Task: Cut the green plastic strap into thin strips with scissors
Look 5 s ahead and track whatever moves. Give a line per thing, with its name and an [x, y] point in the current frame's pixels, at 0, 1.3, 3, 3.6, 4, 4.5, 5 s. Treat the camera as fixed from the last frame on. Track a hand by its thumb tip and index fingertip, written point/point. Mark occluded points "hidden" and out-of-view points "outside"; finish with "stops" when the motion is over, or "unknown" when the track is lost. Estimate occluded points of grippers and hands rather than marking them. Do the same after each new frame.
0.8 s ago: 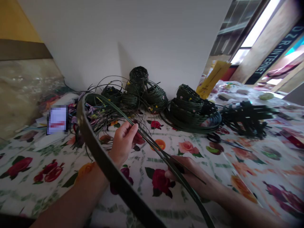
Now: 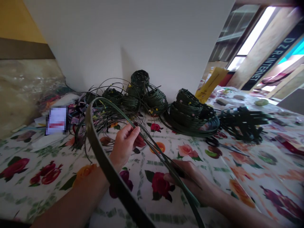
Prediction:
long green plastic strap: [109, 103] [115, 104] [116, 114] [111, 109] [115, 108] [122, 112] [118, 111]

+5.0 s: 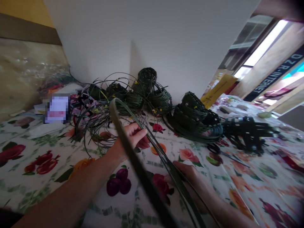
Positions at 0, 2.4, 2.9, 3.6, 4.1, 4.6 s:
left hand: [150, 130]/[145, 136] [151, 132]/[146, 138] [147, 125]/[141, 132] [147, 127]/[143, 134] [147, 126]/[142, 134] [150, 129]/[145, 136]

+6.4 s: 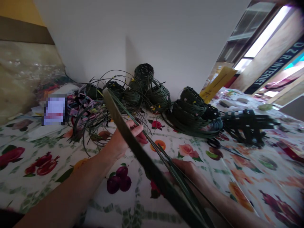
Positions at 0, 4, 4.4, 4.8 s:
long green plastic strap: [118, 103] [122, 106] [124, 109] [126, 108]

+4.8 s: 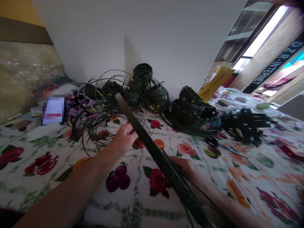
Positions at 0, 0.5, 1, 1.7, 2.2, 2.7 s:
left hand: [149, 129]/[143, 136] [146, 130]/[143, 136] [145, 128]/[141, 135] [146, 128]/[142, 135] [147, 129]/[143, 138] [144, 126]/[140, 133]
right hand: [163, 171]/[169, 176] [163, 171]/[172, 177] [165, 172]/[171, 178] [164, 170]/[174, 178] stops

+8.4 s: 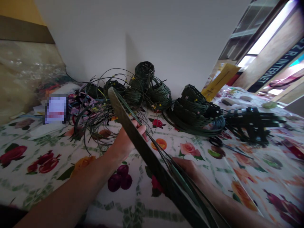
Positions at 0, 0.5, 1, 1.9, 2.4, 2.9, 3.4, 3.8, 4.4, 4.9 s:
long green plastic strap: [123, 103] [127, 103] [121, 104] [120, 106] [121, 104] [114, 98] [117, 99] [112, 100] stops
left hand: [148, 126]/[143, 134] [145, 123]/[142, 132] [147, 125]/[143, 133] [145, 123]/[141, 131] [146, 124]/[143, 132] [145, 122]/[141, 132] [147, 124]/[142, 133] [144, 122]/[141, 132] stops

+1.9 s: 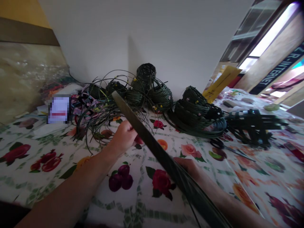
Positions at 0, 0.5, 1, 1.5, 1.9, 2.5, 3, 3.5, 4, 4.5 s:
long green plastic strap: [123, 106] [124, 104] [116, 99] [119, 99] [114, 101] [116, 102] [114, 100] [117, 104] [117, 101] [117, 105]

